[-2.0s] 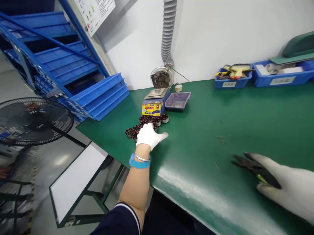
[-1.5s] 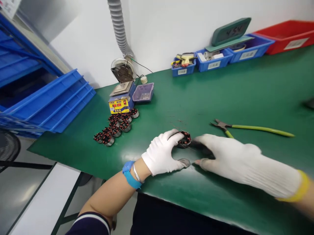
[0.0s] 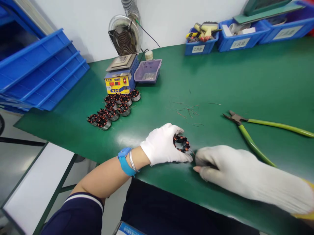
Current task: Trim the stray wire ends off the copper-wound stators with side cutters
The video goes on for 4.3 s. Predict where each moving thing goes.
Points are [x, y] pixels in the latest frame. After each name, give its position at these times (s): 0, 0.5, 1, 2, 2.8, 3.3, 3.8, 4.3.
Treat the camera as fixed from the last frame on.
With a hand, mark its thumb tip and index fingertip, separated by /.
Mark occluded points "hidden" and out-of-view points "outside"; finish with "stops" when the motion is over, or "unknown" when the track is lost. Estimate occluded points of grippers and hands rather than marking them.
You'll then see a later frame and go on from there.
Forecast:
copper-wound stator: [182, 144] [185, 148] [190, 146] [186, 145] [183, 147] stops
left hand: [188, 157]/[183, 132] [191, 161]/[187, 136] [187, 155]/[196, 152] [196, 158]/[185, 120] [187, 161]/[182, 115] [188, 159]/[184, 118] [194, 159]/[193, 137] [192, 156]/[190, 142]
right hand: [199, 163]/[204, 166] [194, 143]/[205, 154] [197, 148]/[210, 156] [197, 136]/[196, 142] [207, 144]/[207, 126] [196, 147]/[193, 151] [197, 155]/[200, 158] unknown

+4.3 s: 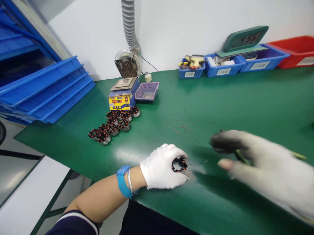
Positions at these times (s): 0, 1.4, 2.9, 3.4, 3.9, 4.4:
copper-wound stator: [179, 164] [182, 169] [184, 173] [190, 165] [194, 173] [189, 177]
left hand: [189, 175]/[186, 160] [186, 172]/[185, 168] [193, 186]/[191, 154] [194, 169]/[190, 160] [184, 147]/[182, 165] [196, 189]/[186, 170]

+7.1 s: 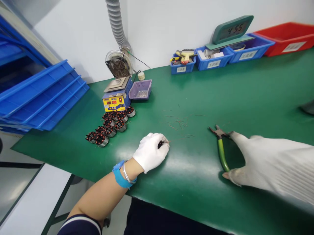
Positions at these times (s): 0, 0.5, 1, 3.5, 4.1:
green-handled side cutters: hidden hidden hidden [217, 141] [226, 134]
copper-wound stator: [121, 125] [121, 125] [121, 125] hidden [178, 156]
left hand: [164, 143]/[166, 145] [164, 141]/[166, 145] [167, 142]/[169, 145] [166, 149]/[163, 133] [186, 182]/[174, 129]

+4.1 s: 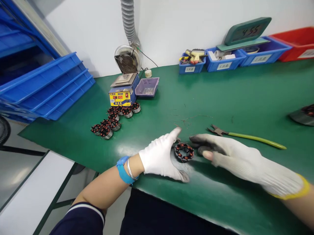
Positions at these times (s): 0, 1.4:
left hand: [188, 178]/[180, 127] [186, 164]/[183, 129]
right hand: [199, 154]/[191, 138] [194, 151]/[203, 162]

